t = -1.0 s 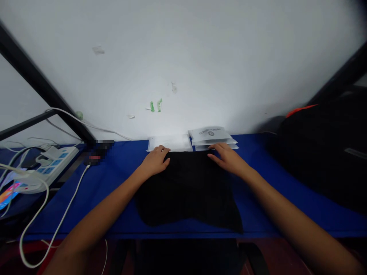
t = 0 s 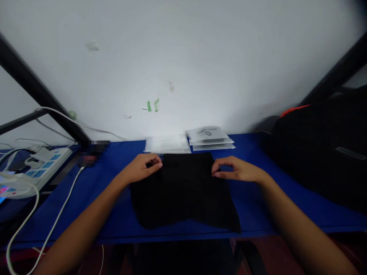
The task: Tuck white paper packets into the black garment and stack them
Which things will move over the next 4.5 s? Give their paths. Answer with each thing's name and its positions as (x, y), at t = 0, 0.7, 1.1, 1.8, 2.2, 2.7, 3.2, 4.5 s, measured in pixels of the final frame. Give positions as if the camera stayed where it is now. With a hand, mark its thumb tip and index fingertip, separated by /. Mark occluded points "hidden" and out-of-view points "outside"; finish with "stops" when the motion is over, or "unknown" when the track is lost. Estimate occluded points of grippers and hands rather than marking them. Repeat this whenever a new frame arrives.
pair of black socks: (182, 167) (180, 167) (180, 168) (178, 167) (175, 165) (185, 167) (184, 167) (186, 178)
left hand: (161, 165)/(160, 166) (149, 165)/(150, 163) (153, 182)/(152, 182) (144, 169)/(142, 166) (146, 146)/(135, 139) (174, 173)/(175, 160) (165, 173)/(155, 170) (184, 186)/(186, 177)
right hand: (216, 176)/(214, 175) (210, 175)/(207, 173) (210, 174)/(207, 172) (210, 172)/(208, 170) (208, 178)/(202, 175) (207, 181)/(201, 177) (208, 179)/(202, 176) (194, 190)/(184, 170)

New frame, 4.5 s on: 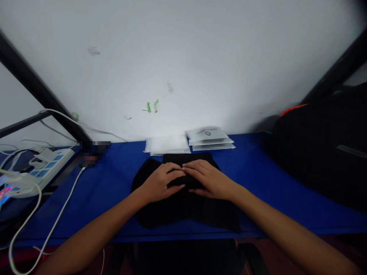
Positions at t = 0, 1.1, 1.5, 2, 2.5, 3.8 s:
pair of black socks: (185, 176) (182, 177) (180, 182) hidden hidden hidden
white packet: (167, 144) (175, 152) (180, 160) (174, 160) (178, 164) (181, 157)
left hand: (183, 185)/(185, 176) (162, 165)/(172, 154) (170, 178)/(182, 162) (169, 182)/(183, 164) (176, 190)/(191, 168) (165, 163)/(167, 165)
right hand: (193, 189)/(183, 169) (202, 186)/(185, 172) (202, 191)/(186, 189) (186, 176)/(180, 167) (180, 179)/(175, 174) (202, 147)/(197, 150)

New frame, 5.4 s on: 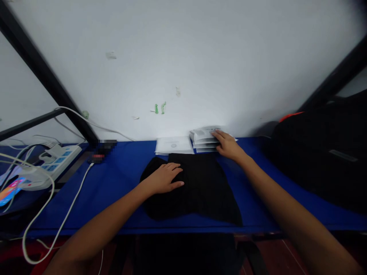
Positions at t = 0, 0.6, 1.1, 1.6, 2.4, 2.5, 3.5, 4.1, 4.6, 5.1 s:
pair of black socks: hidden (186, 199) (187, 197) (186, 167) (190, 166) (189, 166) (184, 166) (186, 166) (185, 166) (180, 165)
left hand: (182, 184)/(183, 171) (162, 222)/(164, 208) (149, 203)/(154, 204) (162, 162)/(162, 157) (172, 164)/(173, 162) (171, 165)/(172, 163) (157, 163)/(154, 161) (156, 175)/(156, 172) (155, 186)/(154, 175) (150, 155)/(143, 149)
right hand: (218, 145)/(212, 133) (226, 221)/(212, 200) (233, 206)/(227, 203) (212, 162)/(208, 156) (211, 159)/(210, 159) (211, 160)/(210, 160) (213, 170)/(211, 170) (220, 177)/(218, 177) (215, 174)/(212, 173) (212, 177)/(206, 175)

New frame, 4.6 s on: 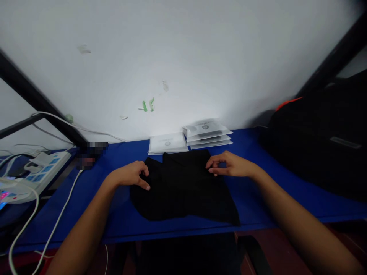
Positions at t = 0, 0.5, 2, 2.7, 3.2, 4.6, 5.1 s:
pair of black socks: (178, 166) (172, 166) (177, 164) (181, 168) (185, 172) (176, 181) (182, 183)
white packet: (168, 143) (168, 143) (168, 143) (168, 143) (168, 143) (185, 155) (173, 160)
left hand: (148, 189)/(147, 177) (140, 157)/(133, 151) (154, 161)/(150, 158) (164, 180)/(167, 175) (184, 181)/(186, 177) (181, 182)/(187, 165) (168, 187)/(185, 165)
right hand: (210, 172)/(207, 171) (206, 176)/(200, 174) (202, 178)/(195, 170) (201, 177)/(196, 171) (195, 182)/(184, 170) (198, 191)/(184, 190) (190, 191)/(178, 172)

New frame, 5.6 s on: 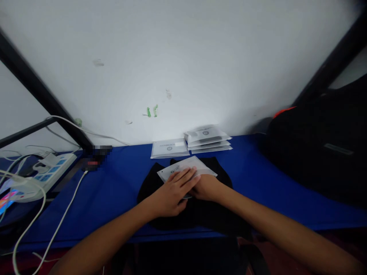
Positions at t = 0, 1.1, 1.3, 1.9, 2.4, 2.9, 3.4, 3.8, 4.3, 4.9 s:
pair of black socks: hidden (192, 194) (192, 194) (192, 194) (192, 194) (192, 194) (185, 194) (184, 180) (186, 174) (177, 184)
white packet: (186, 170) (187, 162) (188, 164) (203, 139) (210, 130) (213, 128) stops
left hand: (185, 200)/(202, 177) (170, 171)/(173, 175) (170, 175)/(175, 179) (172, 171)/(170, 156) (179, 194)/(179, 173) (176, 201)/(177, 186) (150, 220)/(156, 215) (152, 175)/(152, 178) (169, 163)/(169, 160) (150, 173)/(147, 164)
right hand: (187, 189)/(179, 183) (207, 155)/(202, 155) (204, 163)/(202, 151) (216, 145)/(208, 134) (217, 139)/(210, 128) (208, 181)/(199, 169) (231, 217)/(220, 212) (220, 173)/(219, 174) (208, 159)/(203, 155) (214, 190)/(212, 191)

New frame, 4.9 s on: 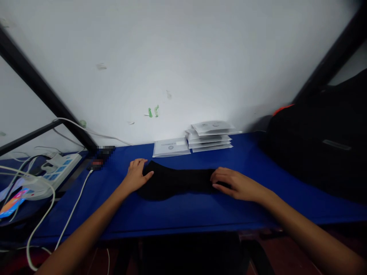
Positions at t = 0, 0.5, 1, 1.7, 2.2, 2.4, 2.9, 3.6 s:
pair of black socks: (179, 181) (179, 184) (179, 184) (187, 171) (190, 172) (188, 172) (181, 172) (198, 184)
left hand: (152, 172)/(149, 163) (144, 185)/(146, 189) (147, 190)/(145, 184) (161, 158)/(159, 152) (167, 166)/(166, 157) (168, 172)/(160, 169) (171, 174)/(176, 168) (194, 188)/(202, 181)
right hand: (215, 186)/(213, 188) (217, 185)/(213, 186) (219, 183)/(214, 182) (213, 191)/(204, 182) (214, 193)/(205, 182) (214, 194)/(205, 181) (216, 191)/(208, 180) (208, 191)/(195, 178)

